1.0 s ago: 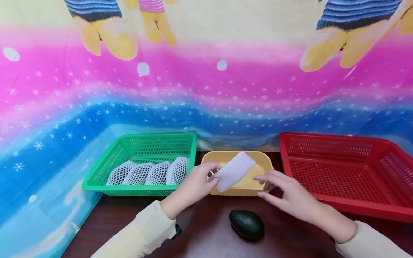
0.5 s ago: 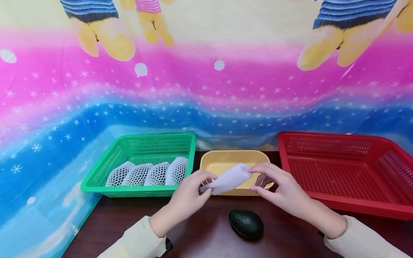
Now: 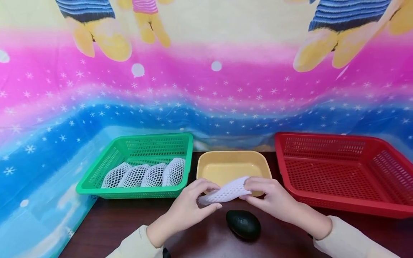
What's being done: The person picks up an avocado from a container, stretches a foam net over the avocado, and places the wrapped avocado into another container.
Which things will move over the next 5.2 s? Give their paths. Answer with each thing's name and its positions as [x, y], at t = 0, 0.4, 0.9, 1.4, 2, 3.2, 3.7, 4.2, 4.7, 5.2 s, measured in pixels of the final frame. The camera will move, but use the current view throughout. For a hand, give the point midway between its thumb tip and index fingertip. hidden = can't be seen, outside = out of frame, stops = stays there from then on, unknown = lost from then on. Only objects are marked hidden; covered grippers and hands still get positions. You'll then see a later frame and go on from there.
white foam net sleeve: [227, 191] [225, 193] [226, 190] [227, 191] [219, 199] [224, 205] [222, 202] [206, 204] [203, 206] [202, 206]
left hand: [223, 198] [220, 196] [212, 194] [220, 199] [219, 200] [223, 208] [225, 207] [206, 209] [201, 213] [199, 212]
right hand: [241, 198] [239, 202] [245, 200] [239, 200] [236, 205] [242, 211] [242, 211] [250, 216] [245, 225] [247, 225]

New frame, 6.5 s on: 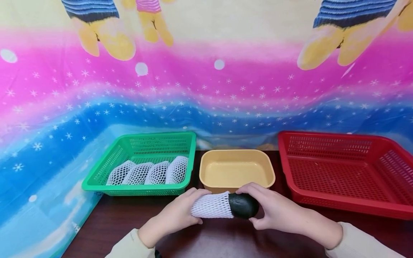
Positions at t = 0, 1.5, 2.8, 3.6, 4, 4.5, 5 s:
white foam net sleeve: [212, 206] [224, 205] [228, 203] [230, 206] [230, 201] [223, 192] [202, 173]
dark green avocado: [241, 206] [228, 205] [226, 203] [228, 205] [228, 201] [221, 192] [200, 174]
left hand: [209, 209] [229, 206] [229, 203] [228, 207] [231, 201] [223, 193] [202, 175]
right hand: [244, 208] [242, 210] [246, 205] [243, 206] [244, 200] [246, 194] [258, 194]

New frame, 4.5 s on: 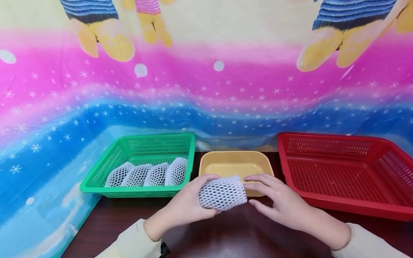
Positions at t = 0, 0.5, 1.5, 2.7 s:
white foam net sleeve: [223, 193] [201, 174] [165, 148] [172, 154]
dark green avocado: [221, 194] [199, 175] [164, 149] [171, 155]
left hand: [222, 195] [202, 176] [163, 151] [170, 153]
right hand: [246, 195] [257, 196] [267, 198] [263, 200]

